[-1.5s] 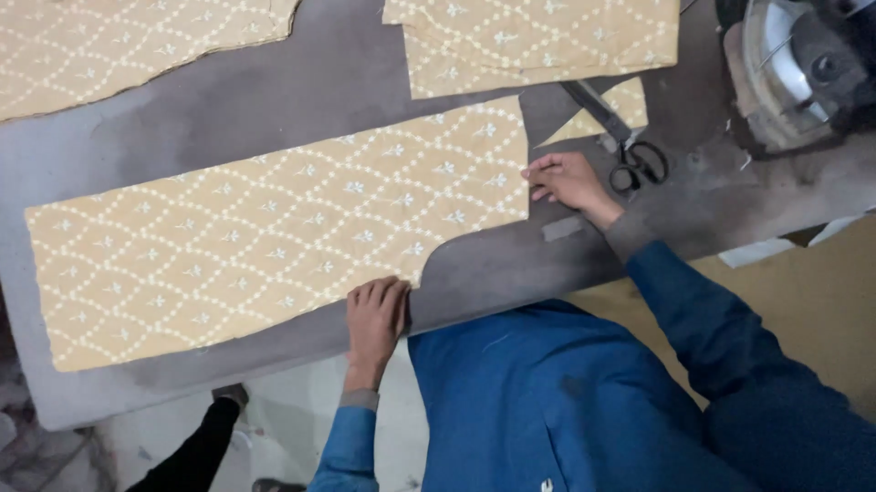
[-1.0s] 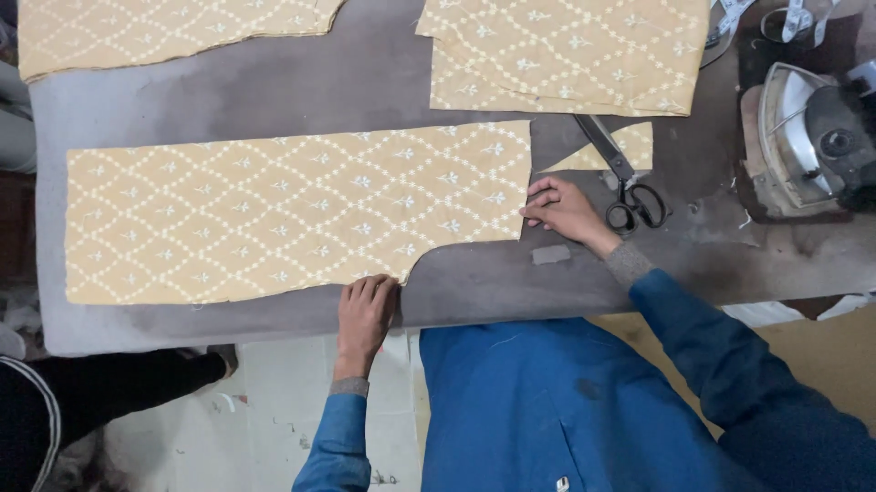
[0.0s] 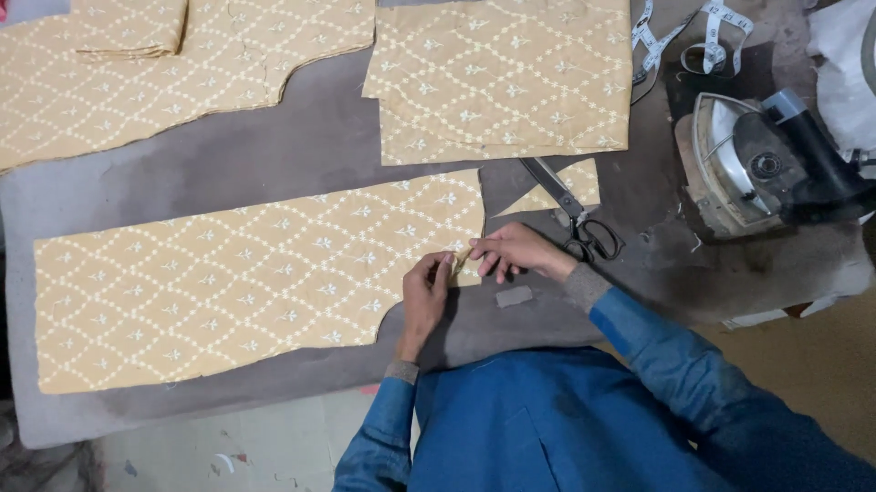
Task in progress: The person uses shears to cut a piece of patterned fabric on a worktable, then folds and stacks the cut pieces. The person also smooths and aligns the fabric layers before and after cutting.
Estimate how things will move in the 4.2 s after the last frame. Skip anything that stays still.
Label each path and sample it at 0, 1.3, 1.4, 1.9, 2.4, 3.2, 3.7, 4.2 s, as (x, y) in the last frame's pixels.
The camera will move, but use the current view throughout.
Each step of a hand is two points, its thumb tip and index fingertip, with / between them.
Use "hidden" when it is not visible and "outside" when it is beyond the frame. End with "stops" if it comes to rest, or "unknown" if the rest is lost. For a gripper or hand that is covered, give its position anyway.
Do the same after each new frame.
left hand: (449, 258)/(454, 257) (434, 268)/(430, 264) (435, 269)/(430, 265) (463, 282)/(458, 271) (467, 288)/(468, 283) (471, 296)/(469, 289) (399, 322)/(342, 288) (401, 328)/(346, 294)
right hand: (473, 243)/(473, 258) (469, 195)/(477, 185) (468, 190)/(475, 186) (479, 176)/(472, 171) (478, 175)/(474, 170) (483, 173)/(474, 167) (426, 253)/(436, 192) (361, 308)/(373, 239)

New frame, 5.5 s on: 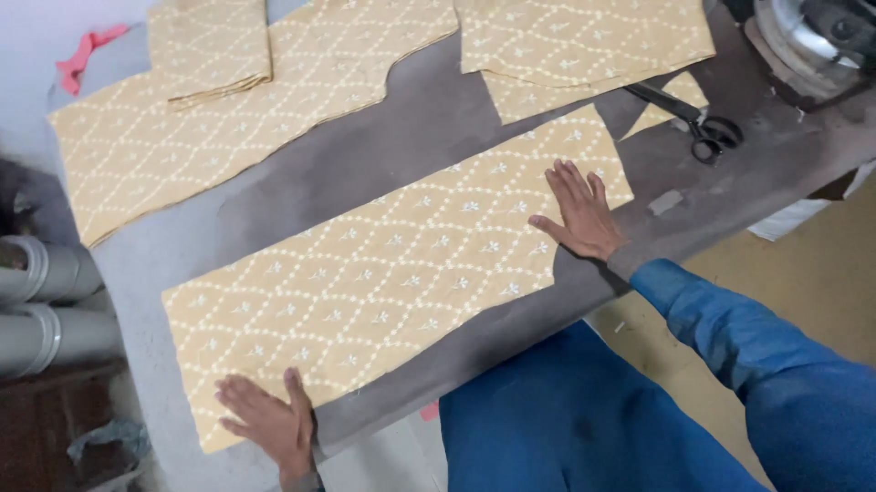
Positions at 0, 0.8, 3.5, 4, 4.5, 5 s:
beige patterned fabric panel with square end: (390, 273) (409, 286) (399, 263) stops
black tailor's shears: (691, 119) (691, 119) (691, 119) (681, 111) (728, 93) (734, 102)
left hand: (291, 366)/(231, 373) (239, 288)/(223, 257) (273, 370)/(223, 371) (414, 176)/(400, 171) (516, 94)/(490, 99) (499, 85)/(478, 97)
right hand: (538, 217)/(547, 166) (551, 126)/(555, 120) (622, 235)/(629, 197) (687, 125)/(699, 98) (742, 92)/(747, 67) (531, 77)/(518, 46)

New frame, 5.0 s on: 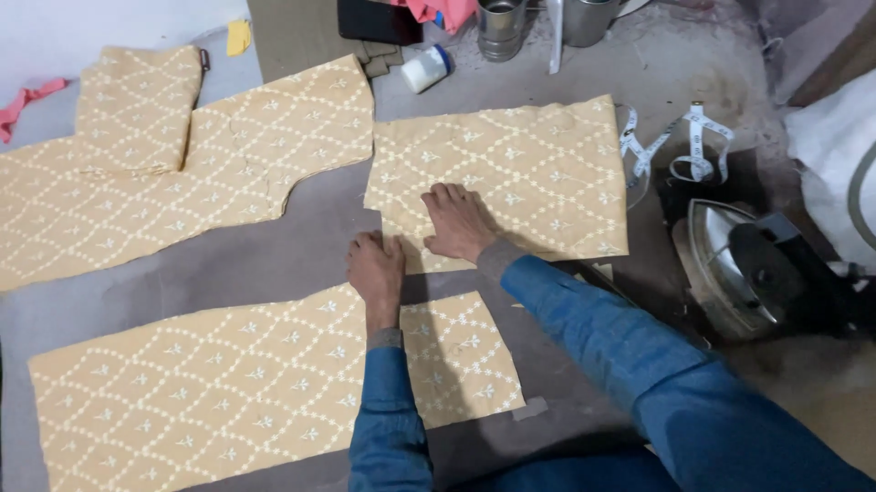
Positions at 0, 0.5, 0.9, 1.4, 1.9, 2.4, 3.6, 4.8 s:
beige patterned fabric panel with slanted neckline: (500, 182) (502, 181) (500, 184) (391, 191) (207, 288) (262, 380) (258, 390) (255, 393)
left hand: (395, 238)/(375, 242) (404, 227)/(403, 230) (420, 224)/(411, 235) (80, 217)/(72, 216) outside (29, 453)/(35, 456) (46, 449)/(35, 460) (33, 429)/(11, 447)
right hand: (427, 240)/(423, 202) (462, 182)/(459, 181) (550, 115)/(566, 121) (732, 26)/outside (485, 225)/(496, 213) (447, 356)/(466, 356) (466, 319)/(491, 305) (475, 304)/(485, 315)

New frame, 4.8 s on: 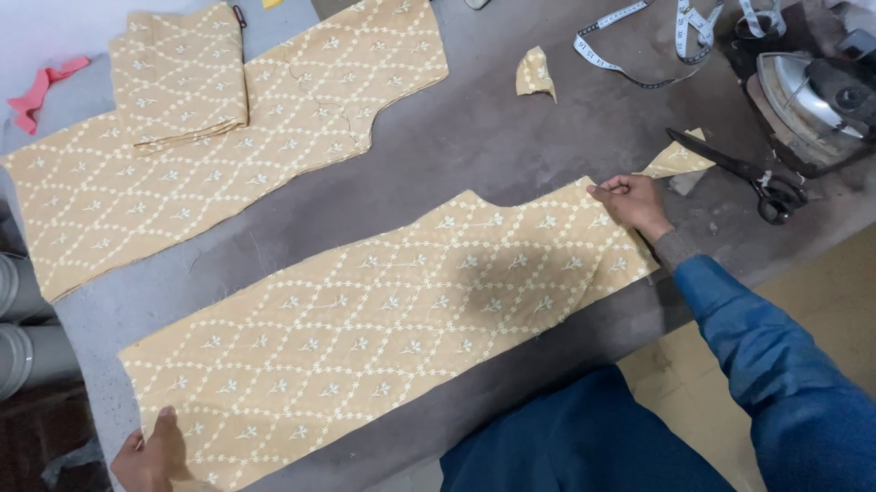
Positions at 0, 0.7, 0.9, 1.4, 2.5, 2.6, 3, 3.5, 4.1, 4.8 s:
beige patterned fabric panel with slanted neckline: (383, 331) (384, 330) (385, 329) (389, 322) (431, 315) (430, 317) (437, 314) (438, 314) (438, 315) (425, 321)
left hand: (168, 409)/(144, 437) (156, 388)/(146, 402) (159, 389)/(148, 400) (269, 370)/(230, 373) (549, 324)/(548, 331) (549, 324)/(547, 331) (551, 323)/(552, 330) (549, 324)/(551, 332) (546, 327)/(544, 334) (491, 350)/(488, 355)
right hand: (590, 189)/(601, 197) (591, 186)/(601, 192) (592, 186)/(602, 192) (602, 200)/(613, 191) (626, 223)/(621, 206) (628, 226)/(622, 206) (631, 227)/(624, 205) (627, 222)/(624, 201) (636, 223)/(628, 201) (638, 227)/(631, 206)

